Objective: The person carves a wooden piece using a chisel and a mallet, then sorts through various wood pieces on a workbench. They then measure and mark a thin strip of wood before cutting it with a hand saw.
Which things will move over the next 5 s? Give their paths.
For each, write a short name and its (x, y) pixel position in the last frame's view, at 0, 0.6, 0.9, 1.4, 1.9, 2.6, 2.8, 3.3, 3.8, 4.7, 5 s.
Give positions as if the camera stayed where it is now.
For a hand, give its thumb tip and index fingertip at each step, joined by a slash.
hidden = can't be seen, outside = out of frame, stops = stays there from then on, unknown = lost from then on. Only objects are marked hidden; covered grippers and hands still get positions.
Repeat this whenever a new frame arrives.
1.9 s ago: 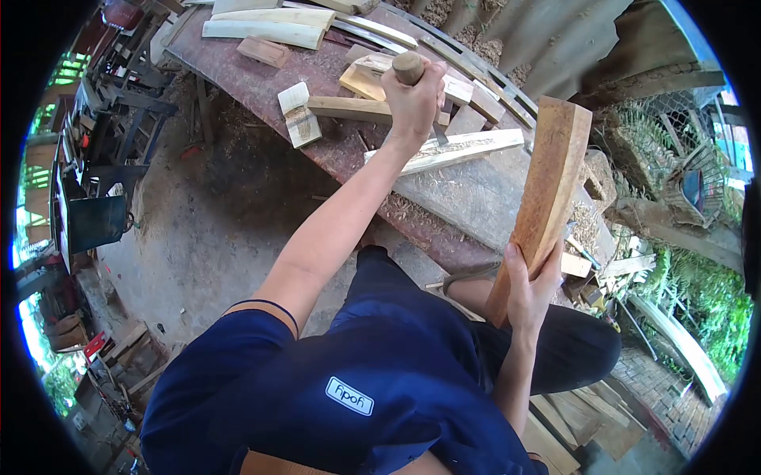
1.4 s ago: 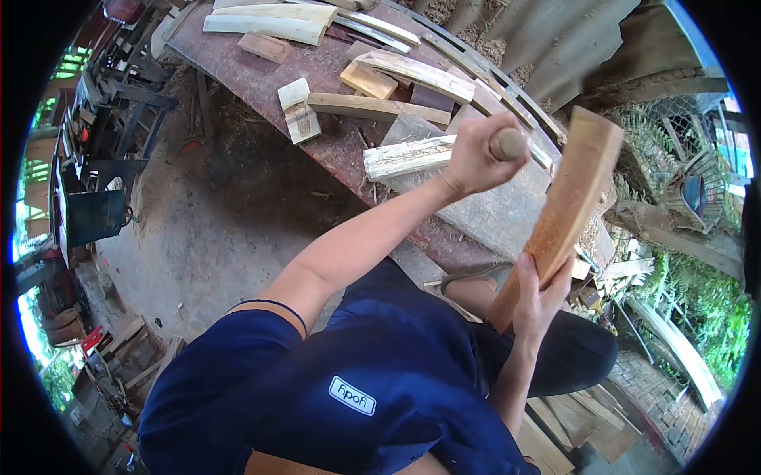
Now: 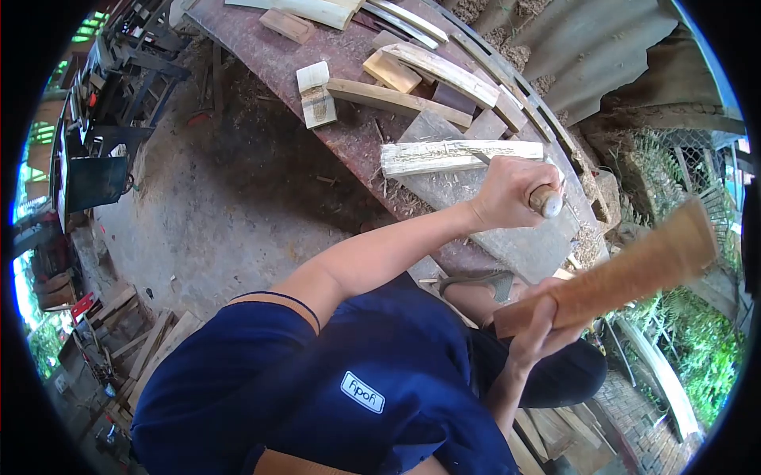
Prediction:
wood-handled chisel: (518, 184) (475, 97) (504, 138) (522, 177) (519, 165) (518, 165) (515, 182) (510, 181) (505, 178) (458, 112) (495, 159)
brown wooden block mallet: (609, 280) (567, 239) (565, 238) (574, 225) (575, 229) (569, 232) (572, 234) (573, 232) (558, 215) (563, 235) (573, 239)
left hand: (554, 201)/(547, 191) (512, 82)/(508, 89) (546, 134)/(534, 133) (546, 198)/(550, 184) (548, 182)/(550, 169) (541, 189)/(545, 169) (532, 206)/(539, 189) (528, 206)/(532, 188) (532, 211)/(533, 190) (495, 100)/(484, 110) (530, 172)/(522, 161)
right hand: (538, 295)/(570, 274) (526, 271)/(551, 258) (525, 269)/(550, 257) (538, 263)/(562, 248) (535, 261)/(560, 246) (533, 260)/(556, 246) (536, 260)/(555, 248) (536, 261)/(556, 249) (515, 264)/(555, 242) (523, 267)/(544, 251) (528, 275)/(556, 256)

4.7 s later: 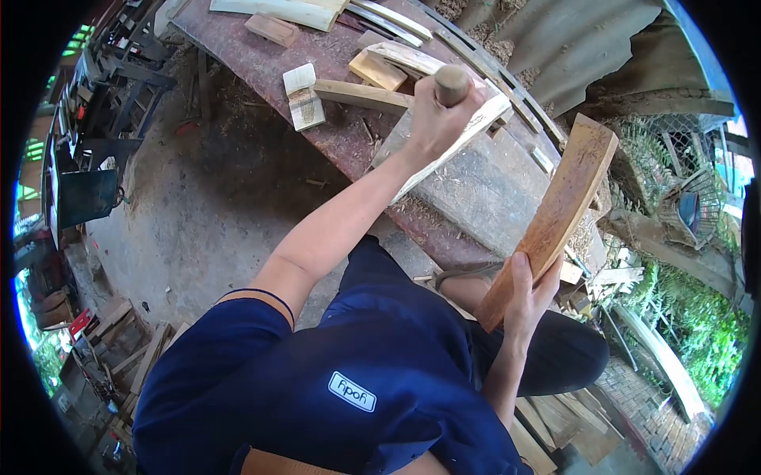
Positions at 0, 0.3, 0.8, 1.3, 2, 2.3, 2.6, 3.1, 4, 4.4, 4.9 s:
wood-handled chisel: (446, 104) (485, 149) (501, 184) (488, 146) (452, 109) (484, 148) (496, 181) (473, 126) (480, 161) (482, 181) (445, 109)
brown wooden block mallet: (555, 220) (566, 223) (591, 255) (540, 201) (539, 215) (581, 238) (552, 214) (556, 210) (616, 293) (538, 215) (537, 211)
left hand: (482, 91)/(472, 101) (520, 160)/(511, 150) (521, 202)/(526, 187) (521, 159)/(516, 148) (484, 95)/(474, 103) (519, 149)/(511, 142) (531, 194)/(529, 183) (511, 120)/(496, 128) (515, 166)/(505, 159) (519, 203)/(519, 192) (479, 100)/(471, 107)
right hand: (519, 253)/(538, 237) (524, 261)/(550, 241) (535, 274)/(558, 255) (506, 241)/(540, 230) (505, 249)/(532, 241) (537, 264)/(562, 250) (515, 257)/(547, 241) (519, 243)/(546, 235) (521, 275)/(559, 247) (496, 259)/(536, 243) (493, 253)/(528, 242)

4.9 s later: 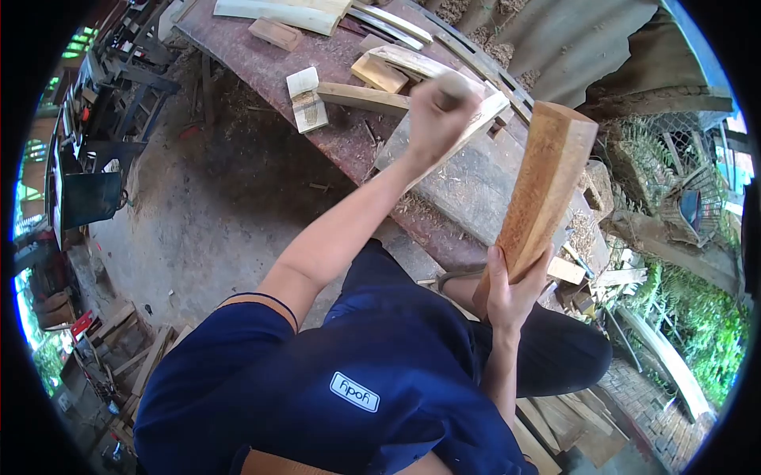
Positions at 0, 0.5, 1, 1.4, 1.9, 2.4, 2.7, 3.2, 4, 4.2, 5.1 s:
wood-handled chisel: (445, 107) (431, 109) (447, 115) (434, 111) (471, 170) (480, 185) (481, 175) (482, 180) (434, 98) (425, 104) (479, 130)
brown wooden block mallet: (536, 204) (533, 212) (539, 200) (537, 205) (579, 218) (565, 217) (604, 236) (563, 205) (531, 209) (528, 209) (549, 211)
pale grooved wooden workpiece: (447, 142) (448, 147) (447, 144) (450, 142) (440, 141) (440, 141) (440, 141) (440, 141) (438, 128) (443, 142) (441, 140)
left hand: (478, 98)/(470, 105) (465, 92)/(454, 104) (481, 101)/(466, 110) (467, 97)/(456, 108) (503, 188)/(504, 176) (512, 204)/(514, 190) (511, 191)/(511, 176) (509, 194)/(511, 179) (472, 93)/(460, 100) (458, 82)/(446, 92) (517, 111)/(501, 118)
right hand: (494, 246)/(529, 236) (495, 247)/(524, 239) (500, 238)/(531, 230) (499, 240)/(528, 233) (517, 259)/(560, 234) (520, 255)/(557, 236) (526, 260)/(562, 231) (517, 248)/(551, 233) (499, 244)/(523, 233) (498, 244)/(522, 236) (515, 247)/(538, 238)

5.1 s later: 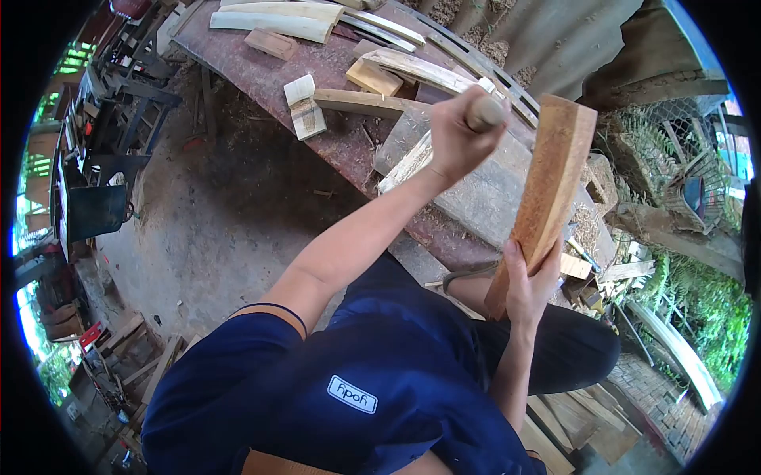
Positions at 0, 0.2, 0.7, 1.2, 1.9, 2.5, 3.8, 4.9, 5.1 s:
wood-handled chisel: (468, 125) (478, 135) (482, 139) (478, 146) (385, 70) (413, 96) (303, 161) hidden hidden
brown wooden block mallet: (545, 202) (554, 199) (554, 192) (593, 183) (509, 178) (495, 160) (510, 164) (511, 151) (511, 151)
left hand: (505, 103)/(490, 112) (522, 119)/(504, 124) (527, 127)/(512, 131) (516, 143)/(503, 137) (417, 52)/(414, 66) (416, 105)/(426, 97) (319, 157)/(326, 144) (492, 128)/(487, 137) (486, 126)/(494, 137)
right hand: (512, 239)/(536, 230) (519, 236)/(545, 224) (523, 231)/(551, 216) (546, 228)/(578, 203) (495, 203)/(515, 197) (483, 202)/(510, 197) (502, 199)/(526, 197) (484, 102)/(462, 71) (461, 105)/(440, 97)

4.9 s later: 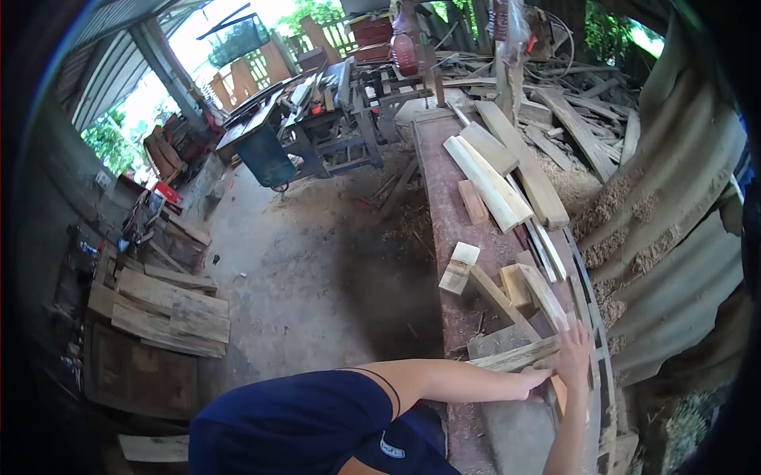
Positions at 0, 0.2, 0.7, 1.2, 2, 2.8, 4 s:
pale grooved wooden workpiece: (517, 357) (522, 355) (547, 319) (518, 279) hidden hidden hidden
left hand: (559, 370)/(552, 375) (556, 367)/(556, 377) (427, 324)/(430, 329) (293, 246)/(297, 248) (243, 194)/(244, 193) (237, 158)/(239, 158) (282, 104)/(287, 107)
right hand: (566, 349)/(567, 320) (551, 343)/(543, 329) (544, 374)/(560, 355) (520, 305)/(531, 292) (281, 162)/(279, 162) (291, 98)/(300, 88) (300, 83)/(307, 71)

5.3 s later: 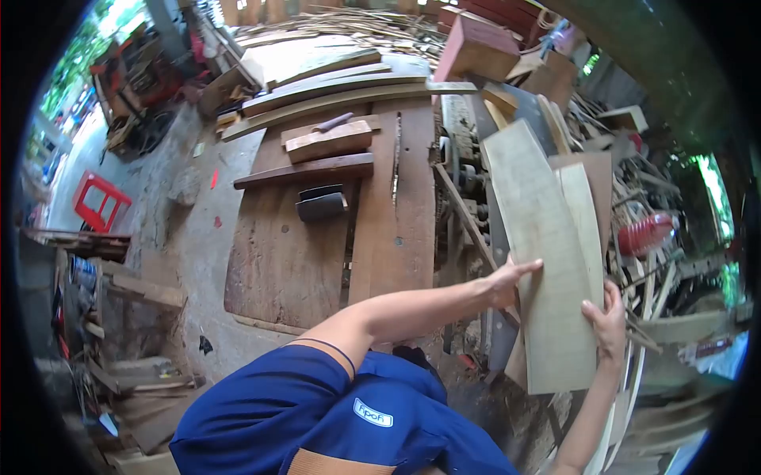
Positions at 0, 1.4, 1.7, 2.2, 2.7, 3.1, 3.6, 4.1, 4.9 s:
stack of wide pale boards: (549, 255) (335, 99) (341, 100) (352, 89) (333, 97) stops
pair of long yellow wood slats: (571, 248) (571, 248) (571, 248) (571, 248) (569, 256) (568, 258) (547, 255) (536, 256) (543, 233)
curved yellow wood plank: hidden (545, 205) (545, 205) (545, 205) (545, 205) (573, 231) (590, 244) (578, 244) (558, 248)
steel ruler: (580, 199) (580, 199) (580, 199) (580, 199) (580, 199) (594, 231) (572, 222) stops
left hand: (546, 260)/(529, 251) (332, 91)/(330, 76) (327, 137)/(327, 103) (328, 138)/(343, 119) (434, 213)/(448, 193) (538, 314)/(536, 284) (559, 255)/(556, 263) (551, 256)/(550, 242) (532, 224)/(525, 221)
right hand: (588, 305)/(601, 280) (338, 86)/(336, 92) (341, 98)/(339, 94) (558, 288)/(570, 281) (566, 313)/(584, 295) (553, 325)/(566, 309) (537, 322)/(555, 308) (603, 261)/(609, 269) (581, 335)/(582, 333)

